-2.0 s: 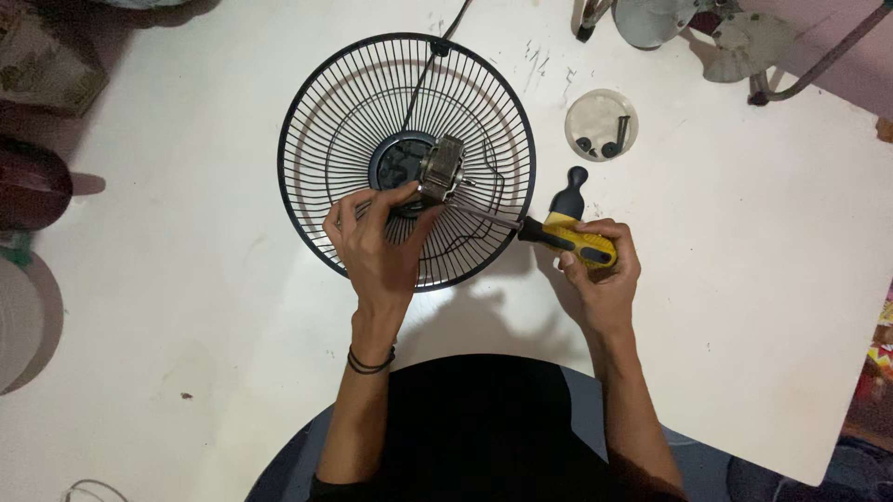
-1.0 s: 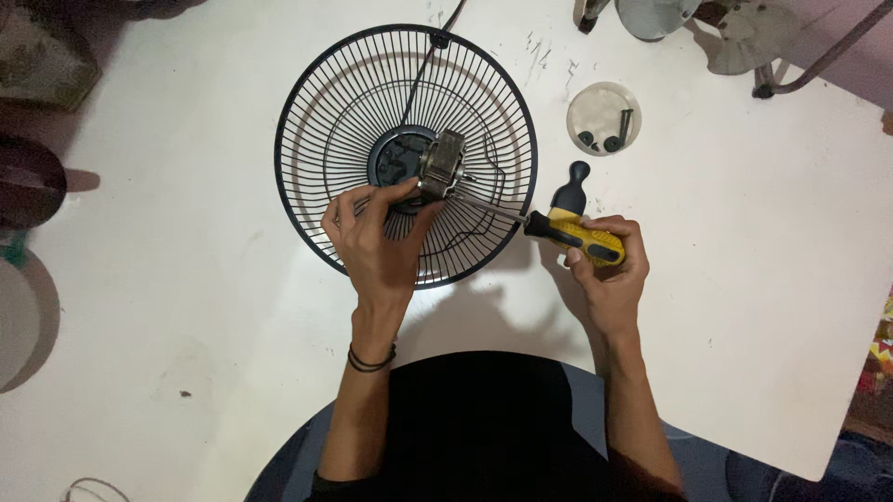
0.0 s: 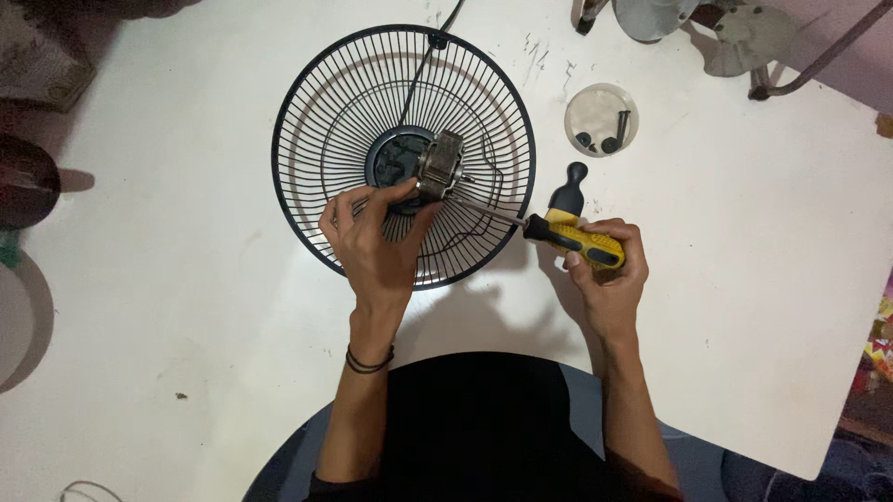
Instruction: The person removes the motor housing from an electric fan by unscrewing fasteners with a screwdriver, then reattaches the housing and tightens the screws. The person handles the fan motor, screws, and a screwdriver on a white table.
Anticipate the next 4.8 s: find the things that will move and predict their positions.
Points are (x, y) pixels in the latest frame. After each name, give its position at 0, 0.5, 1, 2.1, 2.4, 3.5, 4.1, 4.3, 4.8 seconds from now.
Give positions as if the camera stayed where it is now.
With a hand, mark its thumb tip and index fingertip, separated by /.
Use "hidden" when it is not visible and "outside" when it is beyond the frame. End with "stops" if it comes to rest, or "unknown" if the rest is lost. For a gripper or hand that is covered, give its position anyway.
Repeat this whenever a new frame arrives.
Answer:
yellow and black screwdriver: (561, 236) (561, 227) (562, 207) stops
left hand: (437, 210)/(408, 187) (437, 211)/(410, 187) (437, 206)/(406, 182) (436, 202)/(410, 178) (428, 201)/(412, 177) stops
right hand: (566, 251)/(590, 231) (575, 248)/(601, 213) (590, 214)/(603, 193) (610, 232)/(609, 200) (610, 225)/(615, 200) (609, 234)/(603, 205) (608, 215)/(608, 193) (601, 229)/(616, 201) (612, 227)/(606, 199)

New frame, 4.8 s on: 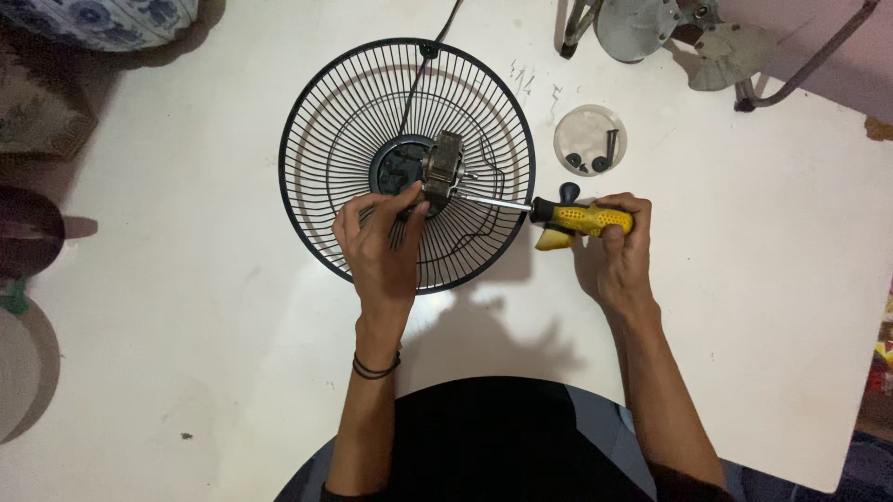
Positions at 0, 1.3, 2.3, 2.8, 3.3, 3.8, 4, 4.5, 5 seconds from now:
right hand: (611, 227)/(603, 202) (598, 226)/(612, 205) (601, 226)/(605, 202) (597, 226)/(600, 204) (597, 224)/(598, 205) (589, 232)/(608, 203) (599, 229)/(603, 206) (585, 233)/(607, 207) (590, 243)/(613, 206)

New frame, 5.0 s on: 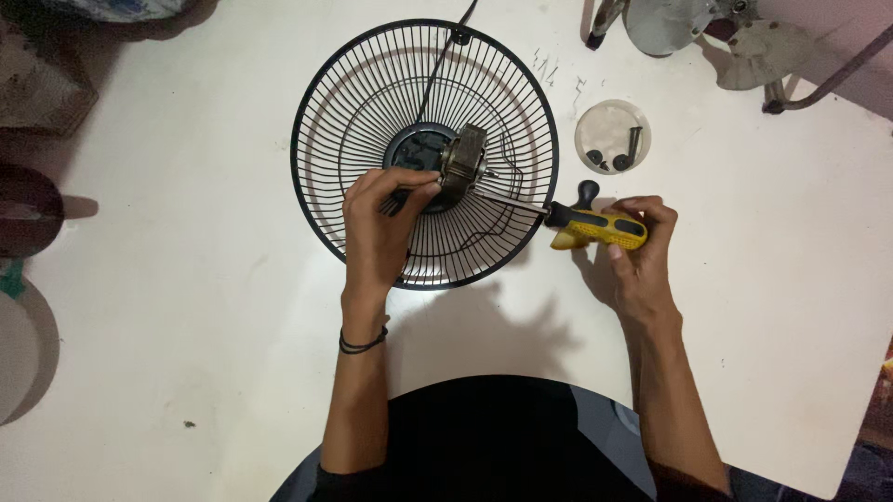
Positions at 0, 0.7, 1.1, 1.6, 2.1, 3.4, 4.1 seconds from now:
yellow and black screwdriver: (582, 222) (579, 227) (579, 223) (577, 223) (578, 222) (580, 218) (592, 201)
right hand: (608, 242)/(633, 205) (598, 245)/(625, 211) (601, 238)/(629, 209) (603, 240)/(620, 209) (605, 237)/(623, 210) (604, 234)/(629, 207) (631, 204)/(635, 187)

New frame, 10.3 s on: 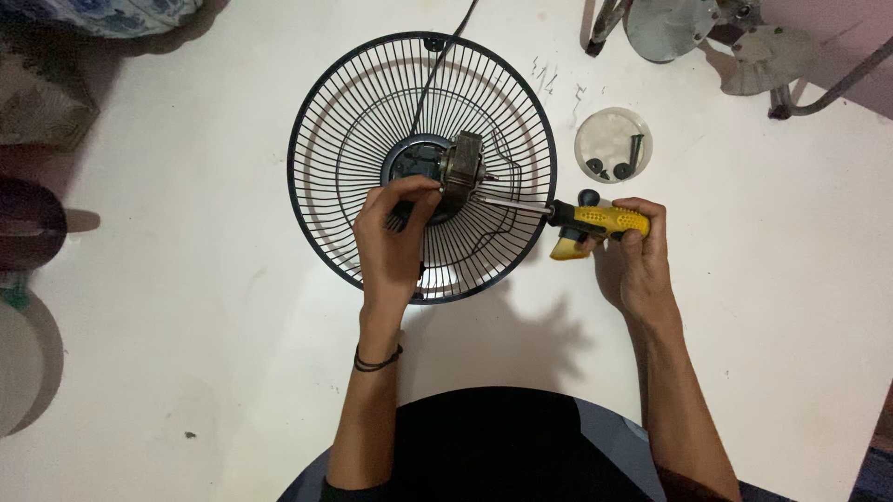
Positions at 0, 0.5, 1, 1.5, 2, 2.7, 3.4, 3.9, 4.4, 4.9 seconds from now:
right hand: (630, 229)/(615, 206) (625, 229)/(626, 206) (637, 234)/(611, 212) (619, 227)/(626, 188) (628, 227)/(611, 206) (631, 229)/(617, 210) (626, 229)/(630, 200) (624, 228)/(617, 203) (622, 228)/(611, 210) (635, 231)/(619, 212)

